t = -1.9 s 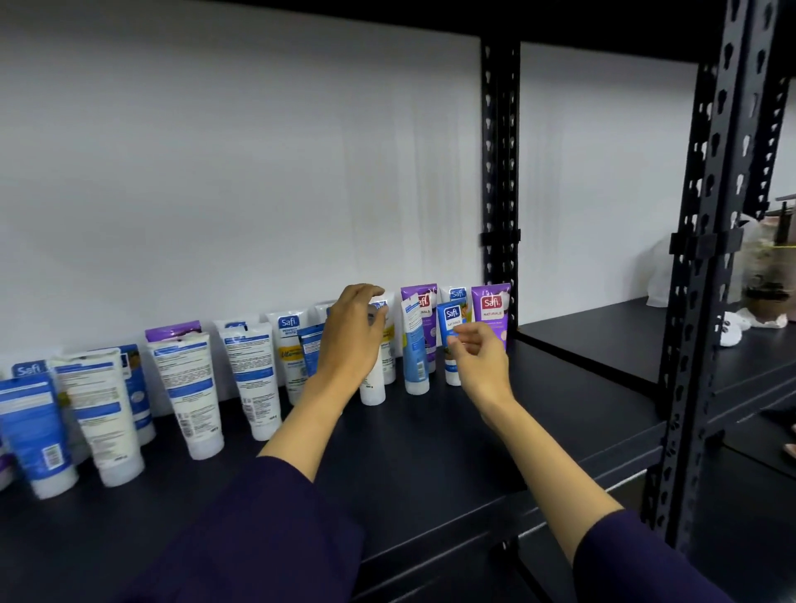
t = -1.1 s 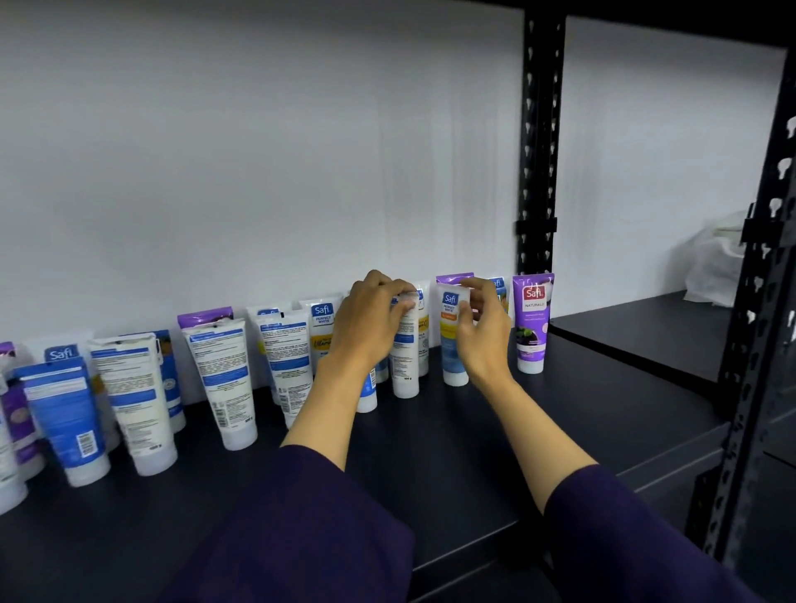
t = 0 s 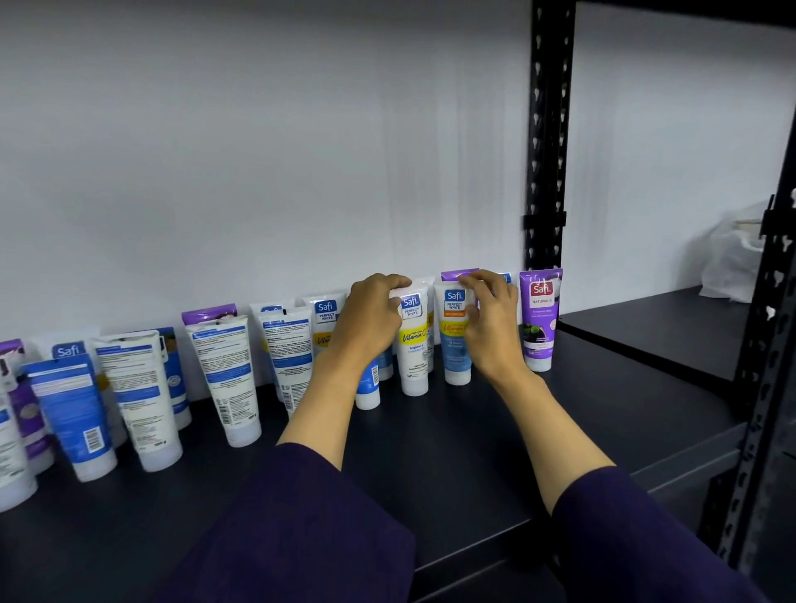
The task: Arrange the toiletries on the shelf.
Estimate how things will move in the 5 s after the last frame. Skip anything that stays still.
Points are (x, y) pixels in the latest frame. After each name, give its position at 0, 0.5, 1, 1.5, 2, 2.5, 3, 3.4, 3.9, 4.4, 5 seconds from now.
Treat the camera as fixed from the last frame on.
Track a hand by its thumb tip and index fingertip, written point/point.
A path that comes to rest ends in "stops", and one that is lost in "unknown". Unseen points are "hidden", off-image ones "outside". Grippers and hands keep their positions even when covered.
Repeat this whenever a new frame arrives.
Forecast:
white Safi tube with yellow band: (230, 380) (230, 380) (230, 380) (230, 380) (230, 380) (230, 380) (230, 380) (230, 380) (230, 380) (216, 372) (229, 383)
white Safi tube with orange-yellow band: (291, 363) (291, 363) (291, 363) (266, 381) (256, 384) (293, 372) (307, 365) stops
blue Safi Naturals tube: (368, 379) (368, 379) (368, 379) (344, 368) (353, 369) (361, 365) (364, 359) stops
left hand: (395, 299)/(407, 277) (393, 298)/(406, 277) (345, 294)/(355, 279) (292, 314)/(300, 295) (273, 325)/(279, 297) (304, 362)/(286, 339) (313, 385)/(306, 355) (268, 393)/(260, 371) (129, 410)/(110, 368) (140, 367)/(114, 317) (162, 371)/(128, 325)
right hand: (476, 313)/(465, 277) (475, 312)/(464, 274) (422, 293)/(416, 275) (350, 323)/(345, 306) (371, 328)/(371, 302) (375, 360)/(378, 304) (386, 361)/(388, 301) (354, 374)/(357, 353) (231, 381)/(236, 336) (199, 356)/(215, 305) (210, 353)/(209, 317)

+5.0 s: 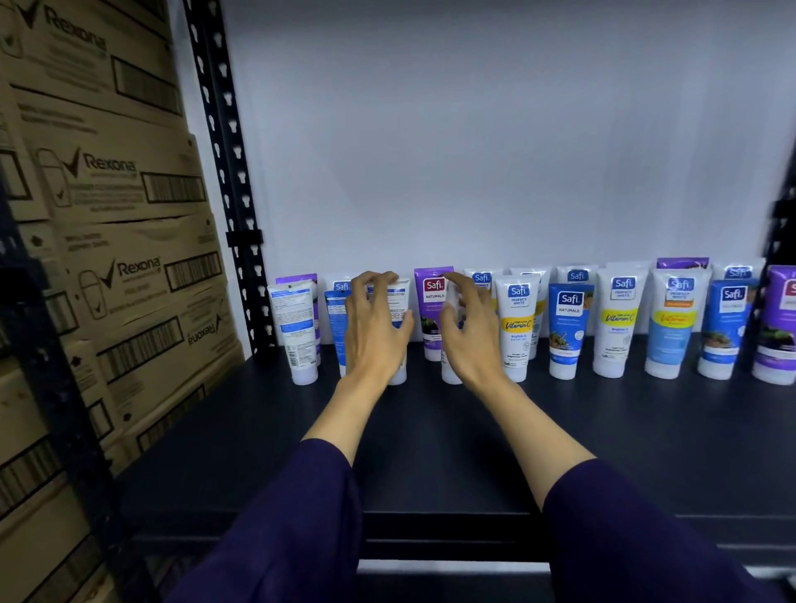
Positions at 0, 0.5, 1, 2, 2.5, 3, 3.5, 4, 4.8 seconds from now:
white Safi tube with yellow band: (296, 332) (296, 332) (296, 332) (303, 329) (304, 330) (296, 334) (295, 333) (293, 348) (284, 368)
blue Safi Naturals tube: (337, 326) (337, 326) (337, 326) (337, 326) (338, 332) (349, 337) (349, 336) (344, 349) (342, 375)
left hand: (409, 311)/(392, 272) (395, 312)/(394, 277) (395, 332)/(375, 279) (289, 309)/(296, 276) (304, 305)/(296, 274) (290, 310)/(273, 287) (302, 343)/(258, 293) (301, 368)/(265, 297) (291, 416)/(246, 333)
right hand: (448, 302)/(449, 273) (465, 306)/(462, 273) (462, 329)/(473, 273) (344, 312)/(341, 289) (325, 313)/(338, 292) (344, 320)/(355, 280) (345, 356)/(362, 299) (343, 370)/(357, 288) (346, 404)/(369, 317)

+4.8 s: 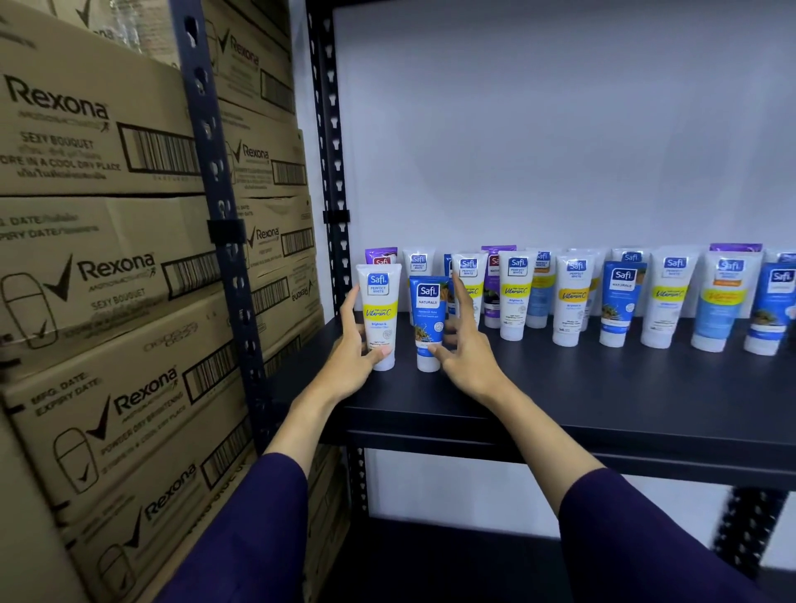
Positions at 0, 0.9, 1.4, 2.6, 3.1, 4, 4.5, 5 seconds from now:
blue Safi Naturals tube: (428, 322) (429, 319) (429, 319) (471, 322) stops
white Safi tube with yellow band: (470, 290) (470, 290) (470, 290) (470, 290) (468, 279) (428, 309) (436, 319) (425, 312)
white Safi tube with yellow band: (515, 295) (515, 295) (515, 295) (515, 295) (515, 293) (527, 316) stops
left hand: (387, 351)/(359, 282) (385, 348)/(359, 284) (374, 351)/(349, 286) (457, 264)/(450, 242) (473, 258)/(491, 250) (424, 256)/(448, 251) (444, 315)/(428, 259) (439, 352)/(409, 287)
right hand: (430, 344)/(455, 275) (435, 342)/(449, 274) (427, 342)/(448, 272) (520, 279)/(522, 255) (521, 266)/(506, 250) (529, 273)/(524, 246) (525, 323)/(561, 271) (522, 332)/(557, 267)

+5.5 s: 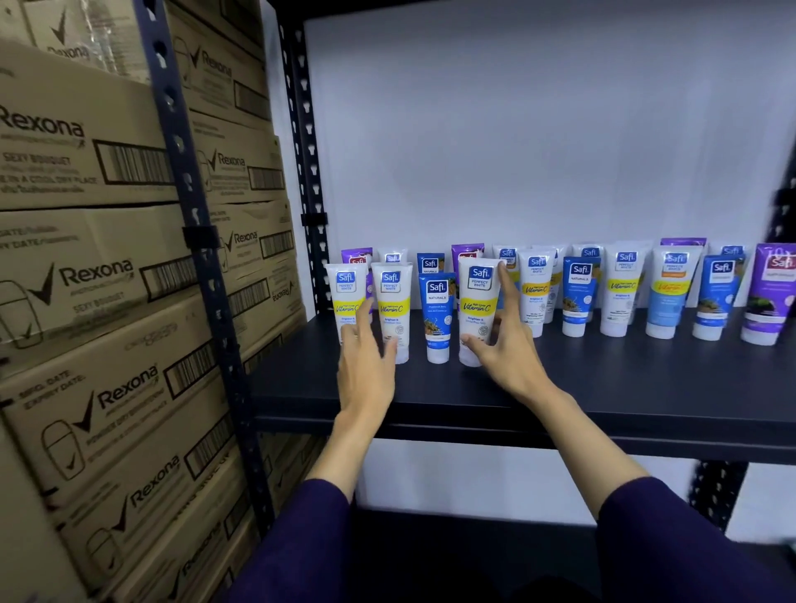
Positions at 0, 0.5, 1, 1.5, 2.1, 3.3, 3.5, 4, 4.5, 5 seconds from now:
white Safi tube with yellow band: (476, 311) (356, 321) (349, 319) stops
white Safi tube with orange-yellow band: (535, 292) (535, 292) (535, 292) (535, 292) (535, 292) (535, 292) (537, 289) (532, 292) (508, 305) (413, 324)
blue Safi Naturals tube: (577, 296) (577, 296) (577, 296) (577, 296) (577, 296) (577, 296) (579, 294) (573, 296) (539, 307) (478, 316)
left hand: (393, 338)/(368, 296) (346, 347)/(333, 304) (335, 324)/(330, 293) (349, 336)/(328, 291) (334, 330)/(314, 303) (546, 306)/(523, 261) (554, 312)/(518, 260) (540, 313)/(519, 258) (516, 328)/(492, 265) (424, 351)/(393, 292)
right hand: (466, 338)/(500, 262) (350, 351)/(376, 274) (345, 357)/(364, 296) (353, 352)/(366, 286) (371, 349)/(372, 315) (581, 321)/(604, 279) (572, 315)/(614, 268) (565, 317)/(601, 259) (529, 328)/(575, 268) (469, 339)/(505, 274)

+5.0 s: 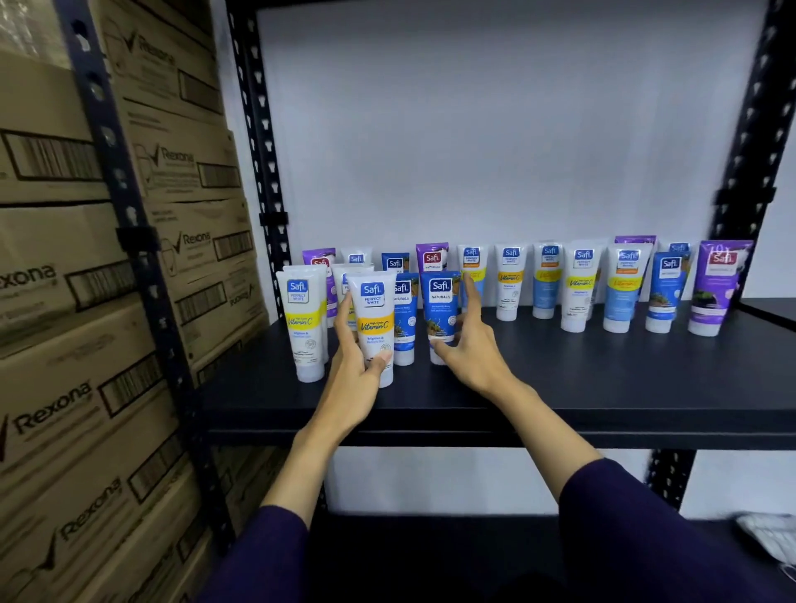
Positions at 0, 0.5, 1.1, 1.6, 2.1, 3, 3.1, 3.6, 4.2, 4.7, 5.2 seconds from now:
white Safi tube with orange-yellow band: (374, 327) (381, 327) (453, 308) (508, 317) (498, 313) stops
white Safi tube with yellow band: (580, 287) (580, 287) (580, 287) (580, 287) (580, 287) (580, 287) (580, 287) (580, 287) (580, 284) (572, 303) (566, 309)
light blue and white Safi tube: (624, 287) (624, 287) (624, 287) (624, 287) (624, 287) (624, 287) (624, 287) (624, 287) (623, 286) (630, 307) (625, 313)
left hand: (387, 355)/(353, 294) (383, 349)/(365, 304) (405, 370)/(408, 357) (465, 375)/(460, 368) (464, 374)/(460, 361) (482, 349)/(492, 343) (517, 334)/(532, 331) (600, 283)/(588, 238) (591, 290)/(573, 247) (588, 316)/(566, 257) (581, 334)/(560, 268)
right hand: (433, 340)/(467, 274) (453, 315)/(466, 285) (438, 325)/(468, 280) (500, 346)/(532, 282) (495, 344)/(521, 284) (551, 326)/(546, 308) (584, 312)/(576, 301) (644, 276)/(667, 239) (607, 297)/(646, 242) (607, 319)/(661, 255) (605, 327)/(657, 271)

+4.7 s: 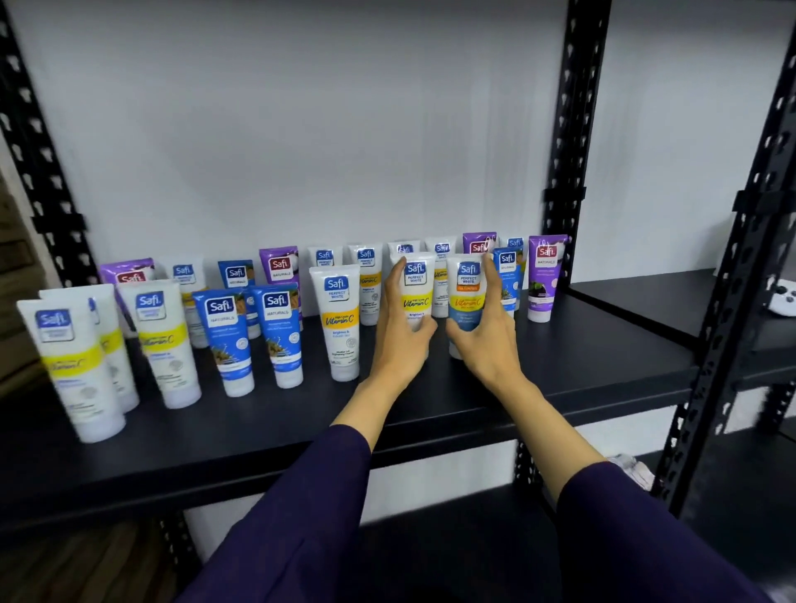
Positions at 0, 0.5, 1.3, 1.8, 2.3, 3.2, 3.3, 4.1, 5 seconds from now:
white Safi tube with yellow band: (417, 306) (411, 313) (200, 352) (158, 357) (146, 359) stops
light blue and white Safi tube: (466, 306) (464, 313) (402, 323) (400, 322) (398, 324) (428, 316) (428, 316) (428, 316) (422, 294)
left hand: (430, 318)/(405, 259) (425, 338)/(398, 272) (236, 383)/(177, 311) (197, 396)/(138, 334) (184, 397)/(127, 349) (376, 367)/(337, 304) (376, 363)/(341, 306) (394, 388)/(394, 376) (493, 283)/(501, 273)
right hand: (448, 320)/(487, 254) (446, 327)/(487, 269) (393, 343)/(429, 279) (387, 344)/(428, 282) (388, 343)/(423, 278) (419, 340)/(445, 275) (418, 341)/(445, 276) (418, 341)/(447, 278) (525, 277)/(529, 252)

